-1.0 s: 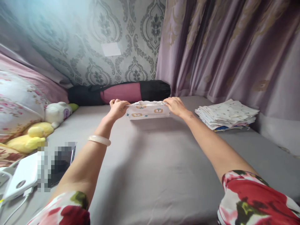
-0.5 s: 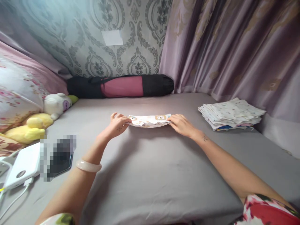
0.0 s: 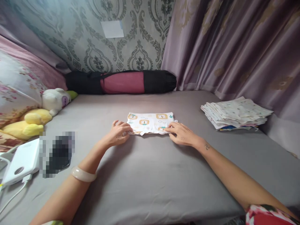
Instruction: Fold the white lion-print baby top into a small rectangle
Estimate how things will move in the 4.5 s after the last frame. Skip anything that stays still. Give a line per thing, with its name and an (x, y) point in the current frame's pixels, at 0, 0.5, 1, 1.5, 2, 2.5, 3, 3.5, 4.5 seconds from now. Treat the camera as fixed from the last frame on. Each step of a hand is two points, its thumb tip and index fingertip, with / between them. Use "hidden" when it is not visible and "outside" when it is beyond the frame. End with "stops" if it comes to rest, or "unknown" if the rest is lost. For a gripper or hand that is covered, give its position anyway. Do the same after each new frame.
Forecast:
left hand: (128, 133)/(132, 133) (149, 121)/(150, 116) (150, 121)/(149, 117) (142, 119)/(139, 116) (135, 119)/(133, 115) (139, 118)/(136, 114) (140, 120)/(137, 116) (148, 123)/(145, 118) (150, 124)/(149, 120)
right hand: (170, 132)/(165, 132) (152, 122)/(151, 115) (154, 121)/(154, 115) (162, 119)/(164, 114) (166, 118)/(171, 113) (163, 117)/(167, 112) (162, 118)/(166, 114) (156, 121)/(158, 115) (152, 123)/(153, 117)

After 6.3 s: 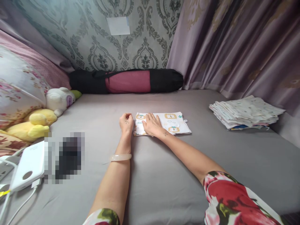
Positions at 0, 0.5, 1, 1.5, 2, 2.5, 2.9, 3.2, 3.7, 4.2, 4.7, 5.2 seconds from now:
left hand: (131, 115)/(132, 115) (131, 115)/(132, 115) (126, 114)/(127, 112) (143, 117)/(145, 113) (150, 121)/(150, 118) (155, 124)/(152, 117) (155, 124)/(153, 118) (156, 125)/(153, 118) (158, 129)/(153, 119) (158, 128)/(153, 119) (157, 127)/(153, 119) (139, 118)/(138, 118)
right hand: (143, 121)/(146, 114) (139, 122)/(142, 115) (132, 122)/(135, 115) (146, 119)/(147, 112) (152, 120)/(152, 114) (162, 121)/(163, 114) (162, 121)/(162, 115) (165, 120)/(165, 115) (167, 120)/(168, 115) (173, 118)/(175, 113) (174, 119)/(176, 114) (184, 113)/(182, 117)

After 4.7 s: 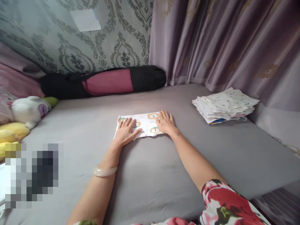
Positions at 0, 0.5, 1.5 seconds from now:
left hand: (139, 129)/(136, 120) (120, 121)/(120, 121) (120, 123)/(118, 127)
right hand: (157, 118)/(160, 112) (167, 111)/(166, 115) (162, 119)/(165, 122)

